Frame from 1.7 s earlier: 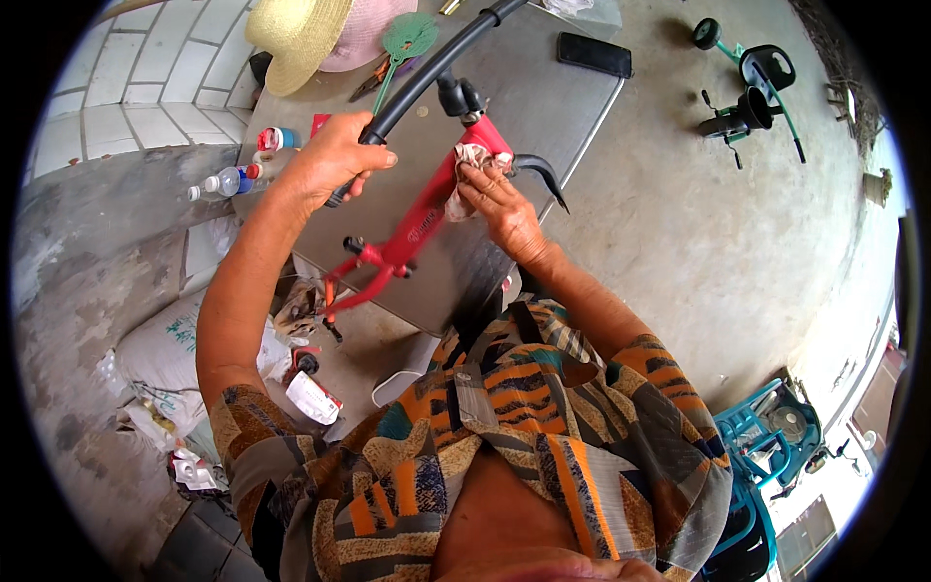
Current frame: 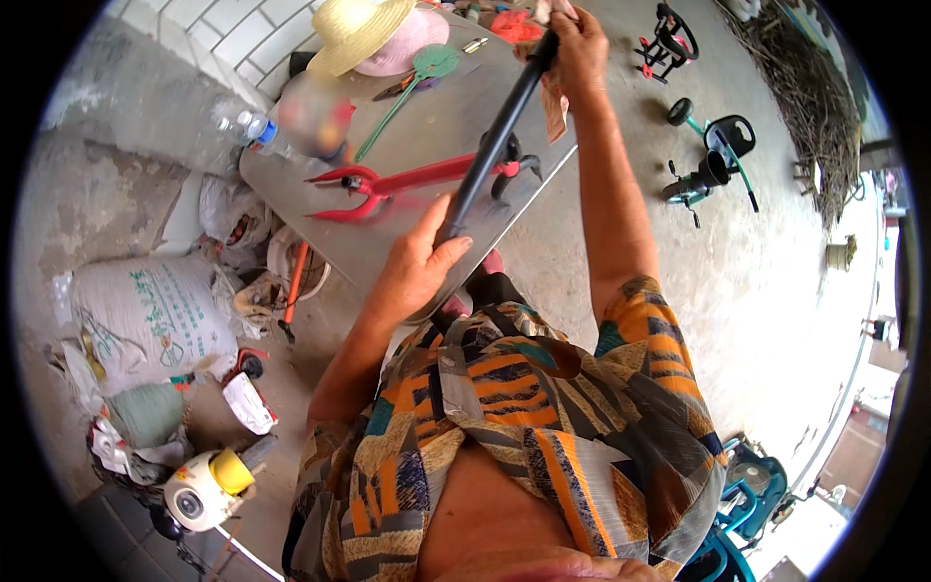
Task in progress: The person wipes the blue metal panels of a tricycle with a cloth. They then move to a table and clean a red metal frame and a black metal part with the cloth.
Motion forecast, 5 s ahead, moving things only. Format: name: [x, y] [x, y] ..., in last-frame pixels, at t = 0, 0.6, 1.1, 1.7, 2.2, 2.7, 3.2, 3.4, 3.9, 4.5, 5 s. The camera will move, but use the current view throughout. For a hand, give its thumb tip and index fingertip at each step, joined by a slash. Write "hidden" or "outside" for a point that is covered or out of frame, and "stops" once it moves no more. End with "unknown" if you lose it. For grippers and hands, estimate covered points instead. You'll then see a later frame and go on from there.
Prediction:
red bike frame with black handlebar and fork: [433, 172] [431, 178] [440, 165] [426, 165] [413, 165] [381, 186] [386, 178] [397, 180] [428, 169] stops
white cloth with red pattern: [554, 90] [529, 107] [503, 107] [514, 163] [498, 151] [501, 147] [516, 164] [496, 170] [475, 236] [504, 277] [502, 217]
left hand: [467, 235]/[462, 214] [460, 254]/[458, 253] [470, 248]/[467, 245] [474, 230]/[473, 219] [477, 220]/[469, 226] [476, 171]/[449, 124] [496, 138]/[500, 120] [488, 160]/[471, 118] [460, 248]/[470, 209] [472, 284]/[468, 267] [475, 218]/[440, 184]
right hand: [568, 15]/[565, 4] [566, 43]/[532, 56] [496, 127]/[492, 141] [483, 195]/[479, 160] [473, 162]/[464, 152] [453, 161]/[447, 154] [525, 71]/[518, 78] [498, 43]/[486, 56] [484, 51]/[480, 60] [478, 48]/[474, 55] [474, 40]/[476, 49]

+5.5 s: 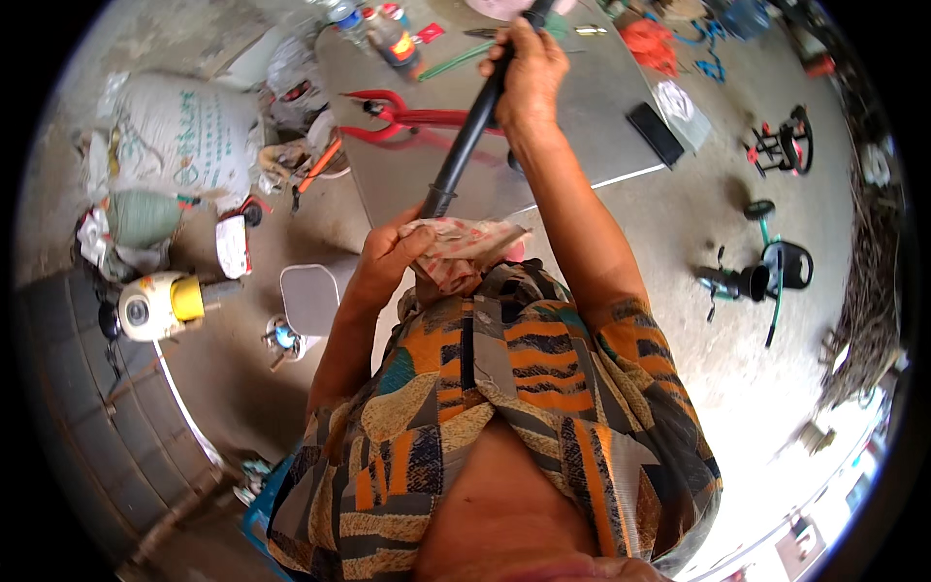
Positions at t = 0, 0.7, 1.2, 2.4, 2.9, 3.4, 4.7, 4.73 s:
red bike frame with black handlebar and fork: [439, 118] [455, 120] [514, 127] [489, 115] [489, 116] [489, 115] [473, 108] [479, 112]
white cloth with red pattern: [463, 246] [453, 249] [465, 266] [535, 142] [524, 163] [515, 164] [476, 143] [489, 145]
left hand: [430, 236]/[439, 208] [449, 224]/[470, 198] [499, 118]/[501, 107] [452, 175]/[443, 126] [456, 173]/[440, 128] stops
right hand: [514, 21]/[509, 32] [458, 266]/[454, 218] [485, 274]/[481, 254] [534, 154]/[538, 140] [512, 177]/[519, 160] [515, 179]/[509, 169] [487, 156]/[478, 126] [489, 154]/[479, 126]

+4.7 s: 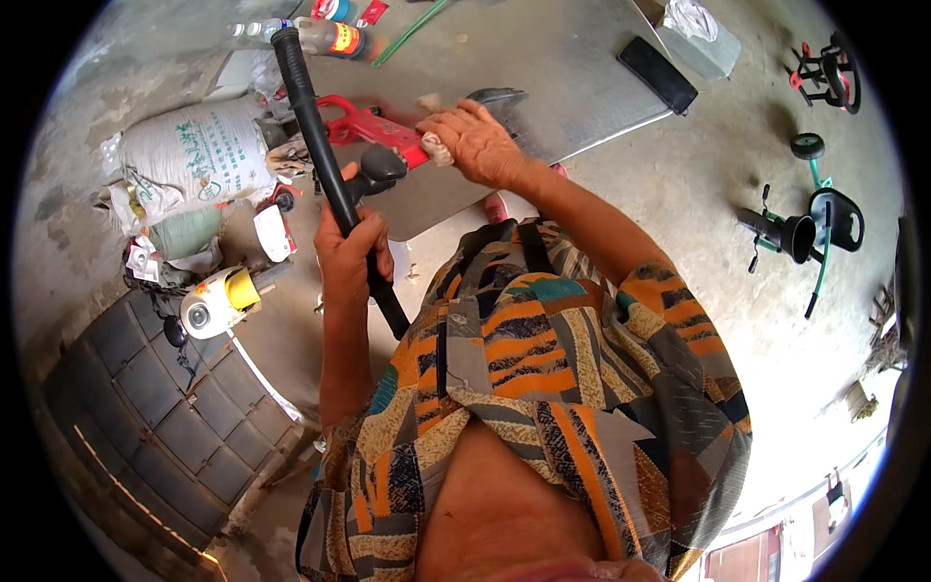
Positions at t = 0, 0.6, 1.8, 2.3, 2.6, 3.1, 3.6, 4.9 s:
red bike frame with black handlebar and fork: [390, 137] [381, 130] [357, 182] [357, 176] [342, 151] [355, 107] [434, 118] [473, 104]
white cloth with red pattern: [435, 144] [412, 138] [403, 164] [390, 150] [441, 123] [480, 150] [595, 202] [554, 204]
left hand: [380, 220]/[358, 171] [383, 212]/[361, 167] [416, 269]/[404, 219] [428, 260]/[411, 206] [413, 232]/[395, 182] [425, 70]/[402, 41] [392, 171]/[373, 149] [421, 168]/[390, 136]
right hand: [440, 153]/[416, 129] [424, 156]/[407, 138] [387, 171]/[385, 148] [403, 167]/[386, 156] [455, 122]/[448, 114] [448, 208]/[460, 198] [569, 225]/[569, 205] [554, 185]/[567, 180]

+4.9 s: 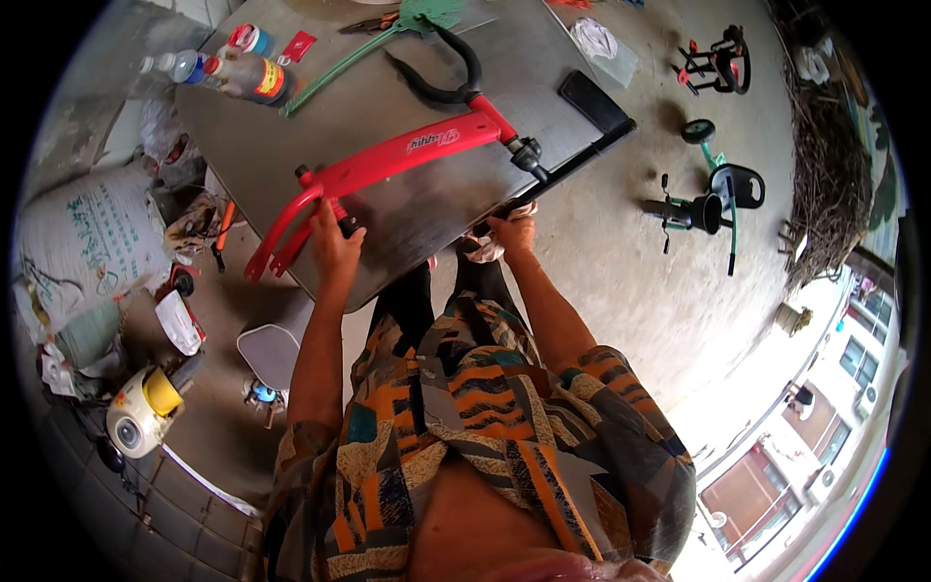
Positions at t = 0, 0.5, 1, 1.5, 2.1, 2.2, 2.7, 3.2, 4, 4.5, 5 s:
red bike frame with black handlebar and fork: [407, 151] [403, 163] [389, 168] [379, 163] [384, 167] [380, 168] [383, 167] [389, 164] [393, 163] [382, 165] [385, 161]
white cloth with red pattern: [492, 242] [478, 254] [491, 254] [423, 179] [340, 198] [314, 219] [310, 217] [310, 231] [328, 246] [440, 159] [372, 176]
left hand: [361, 229]/[324, 196] [365, 236]/[326, 202] [335, 263]/[303, 245] [268, 278]/[252, 272] [264, 277]/[276, 270] [266, 276]/[278, 268] [248, 273]/[273, 266] [282, 268]/[267, 257] [281, 272]/[267, 258] [281, 259]/[262, 238] [279, 261]/[264, 242]
right hand: [489, 222]/[500, 215] [473, 232]/[480, 218] [493, 232]/[495, 235] [423, 175]/[419, 169] [306, 221]/[308, 187] [298, 246]/[286, 217] [315, 231]/[300, 207] [305, 236]/[302, 212] [333, 282]/[324, 260] [445, 151]/[457, 131] [376, 194]/[370, 169]

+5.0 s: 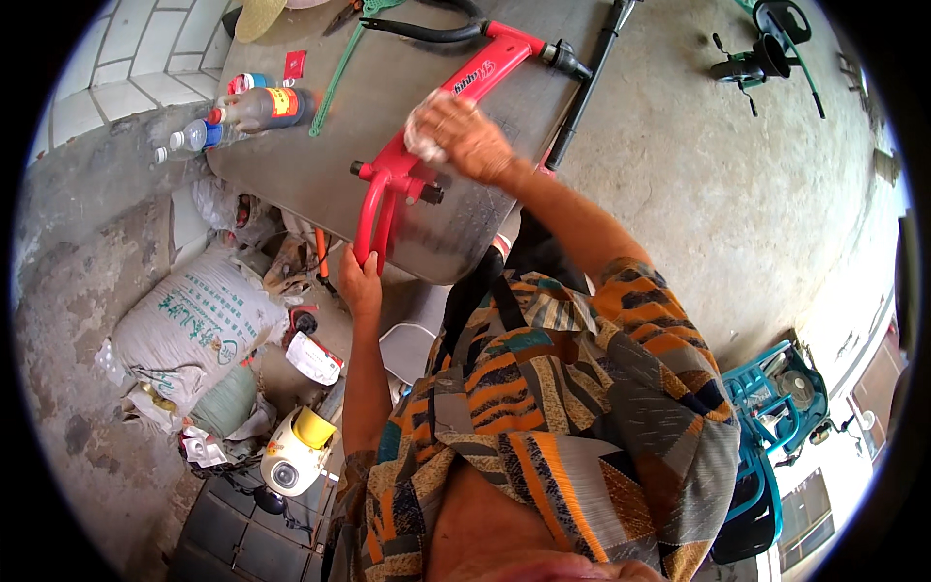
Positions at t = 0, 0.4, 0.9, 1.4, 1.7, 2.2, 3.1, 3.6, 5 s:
white cloth with red pattern: [425, 131] [491, 69] [479, 92] [531, 113] [530, 74] [449, 63] [537, 100] [454, 289] [571, 144]
left hand: [373, 254]/[352, 243] [376, 254]/[359, 244] [372, 256]/[354, 244] [369, 265]/[349, 248] [402, 216]/[355, 199] [409, 204]/[358, 184] [411, 198]/[361, 179] [416, 191]/[369, 168] [371, 257]/[354, 262]
right hand: [438, 146]/[419, 126] [495, 92]/[497, 50] [486, 111]/[484, 75] [557, 126]/[547, 99] [556, 52]/[550, 19] [446, 58]/[452, 17] [553, 76]/[547, 70] [465, 284]/[454, 279] [583, 109]/[578, 98]

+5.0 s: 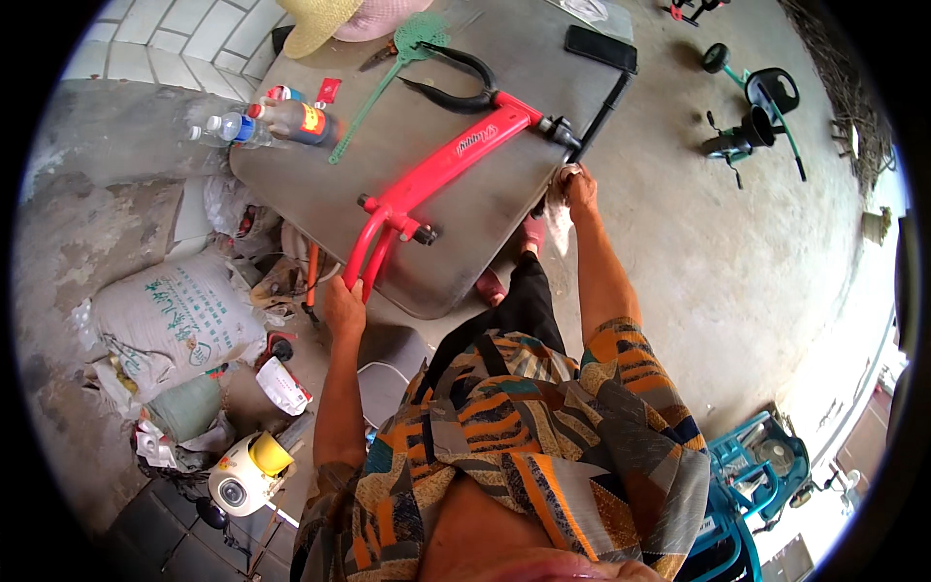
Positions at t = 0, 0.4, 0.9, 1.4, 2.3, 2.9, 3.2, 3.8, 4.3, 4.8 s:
red bike frame with black handlebar and fork: [444, 166] [441, 169] [424, 177] [426, 171] [408, 193] stops
white cloth with red pattern: [559, 204] [554, 199] [542, 185] [434, 225] [384, 276] [406, 284] [373, 280] [355, 271] [377, 297] [425, 270]
left hand: [360, 281]/[343, 282] [366, 299]/[351, 303] [373, 312]/[358, 317] [383, 310]/[369, 308] [365, 326]/[356, 308] [371, 268]/[363, 257] [324, 274]/[315, 259] [280, 286]/[284, 280] [324, 290]/[324, 275] [420, 303]/[392, 260]
right hand: [572, 172]/[569, 162] [566, 166]/[562, 170] [549, 162]/[546, 152] [390, 238]/[375, 221] [389, 271]/[363, 258] [422, 300]/[411, 279] [415, 278]/[407, 259] [435, 246]/[429, 249] [459, 261]/[455, 260] [446, 239]/[451, 247]

